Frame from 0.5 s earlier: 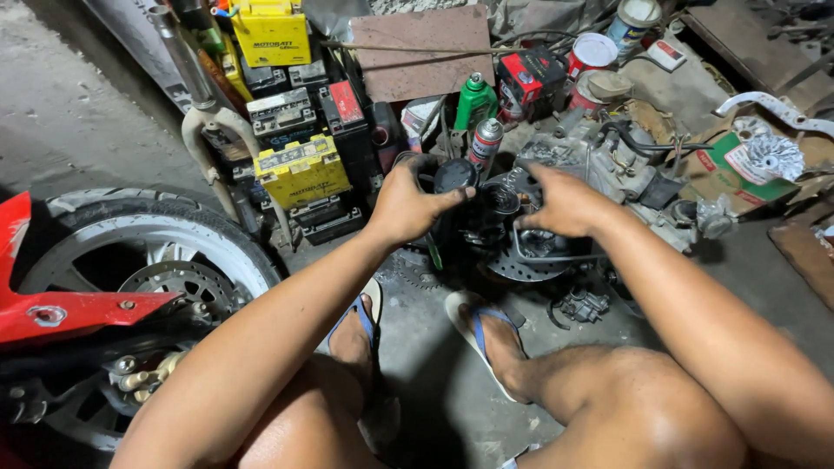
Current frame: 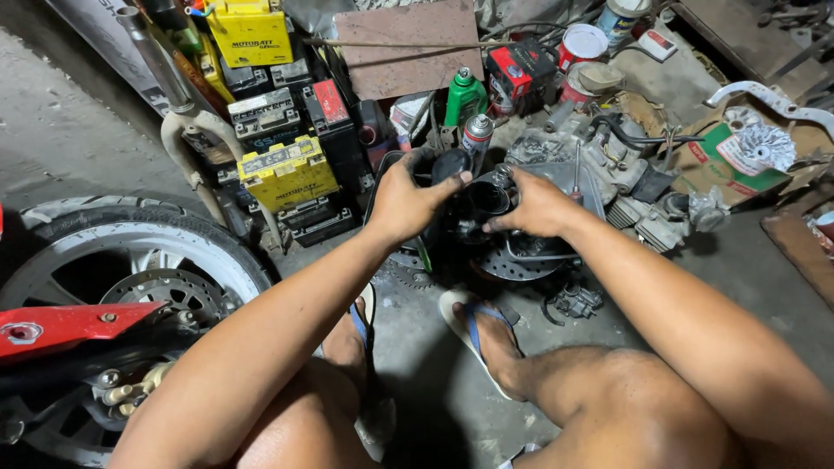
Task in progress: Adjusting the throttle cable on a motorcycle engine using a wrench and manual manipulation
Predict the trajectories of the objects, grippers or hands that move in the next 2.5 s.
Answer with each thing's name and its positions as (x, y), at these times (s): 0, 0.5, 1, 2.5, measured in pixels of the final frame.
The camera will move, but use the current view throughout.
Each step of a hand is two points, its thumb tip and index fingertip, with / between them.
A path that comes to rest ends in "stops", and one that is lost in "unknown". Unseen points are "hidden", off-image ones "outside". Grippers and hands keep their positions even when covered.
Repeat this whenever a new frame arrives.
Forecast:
round black carburetor cap: (451, 167) (442, 154) (435, 153) (427, 170)
carburetor body with spring: (486, 206) (481, 208) (472, 219) (470, 217)
left hand: (466, 176)/(436, 156) (450, 145)/(441, 155) (419, 126)/(441, 161) (466, 173)/(458, 164)
right hand: (489, 231)/(498, 179) (483, 225)/(492, 190) (477, 247)/(489, 205) (462, 242)/(478, 205)

